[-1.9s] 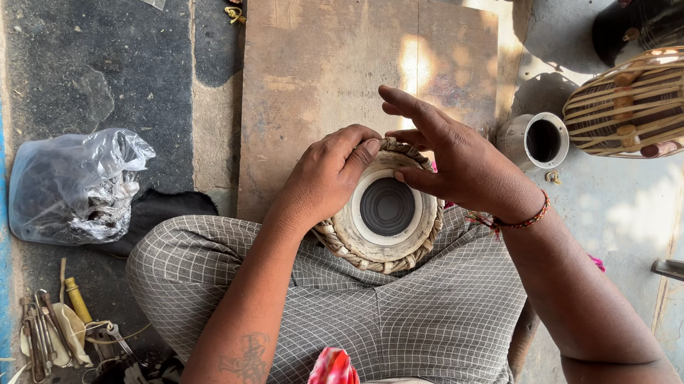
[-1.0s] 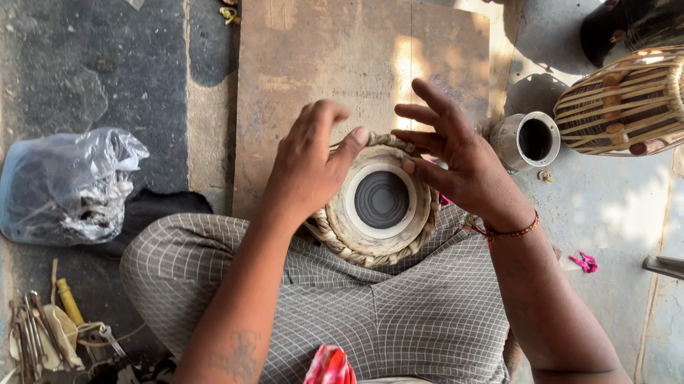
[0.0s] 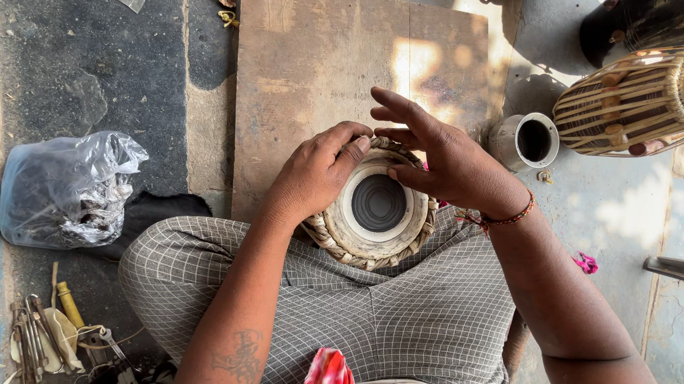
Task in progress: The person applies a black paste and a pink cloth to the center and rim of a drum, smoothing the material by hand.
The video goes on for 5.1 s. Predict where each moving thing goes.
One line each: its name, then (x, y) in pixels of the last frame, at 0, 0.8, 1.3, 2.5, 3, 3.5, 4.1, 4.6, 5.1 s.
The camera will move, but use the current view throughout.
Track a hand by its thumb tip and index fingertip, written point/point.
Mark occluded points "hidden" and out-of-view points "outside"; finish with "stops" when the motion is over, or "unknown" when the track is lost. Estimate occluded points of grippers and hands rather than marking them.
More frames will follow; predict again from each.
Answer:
right hand: (394, 176)/(377, 89) (399, 181)/(392, 100) (410, 190)/(408, 110) (401, 174)/(428, 96) (389, 175)/(389, 88) (399, 181)/(392, 98) (406, 194)/(414, 113) (404, 211)/(418, 132) (401, 182)/(428, 102)

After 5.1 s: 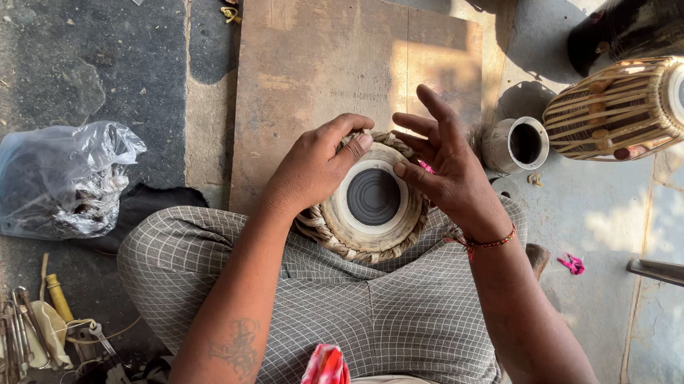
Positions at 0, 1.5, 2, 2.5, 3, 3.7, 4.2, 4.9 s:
left hand: (371, 135)/(368, 123) (352, 117)/(349, 109) (364, 121)/(369, 123) (364, 123)/(366, 123) (356, 123)/(357, 121) (349, 124)/(343, 128) (357, 129)/(345, 127) (370, 135)/(359, 119)
right hand: (395, 169)/(422, 90) (412, 170)/(440, 92) (403, 183)/(427, 100) (406, 195)/(433, 118) (395, 212)/(432, 136) (438, 193)/(457, 160) (450, 192)/(446, 171) (462, 166)/(476, 130)

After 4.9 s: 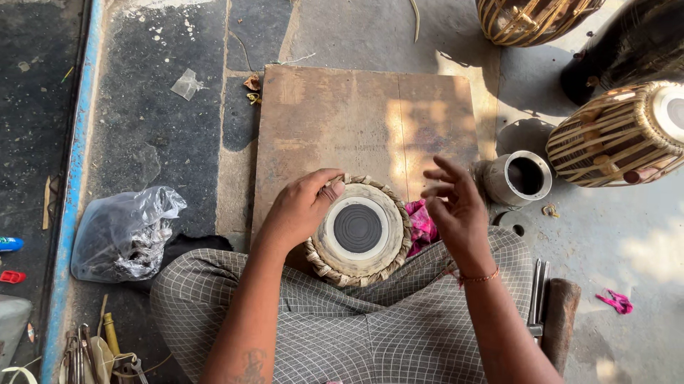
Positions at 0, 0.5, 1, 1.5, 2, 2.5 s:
left hand: (343, 182)/(339, 171) (355, 175)/(364, 177) (355, 172)/(365, 176) (351, 167)/(359, 172) (351, 168)/(360, 168) (347, 166)/(351, 170)
right hand: (433, 201)/(439, 170) (408, 157)/(406, 126) (386, 155)/(380, 148) (354, 201)/(339, 139) (355, 203)/(329, 140) (401, 182)/(401, 142)

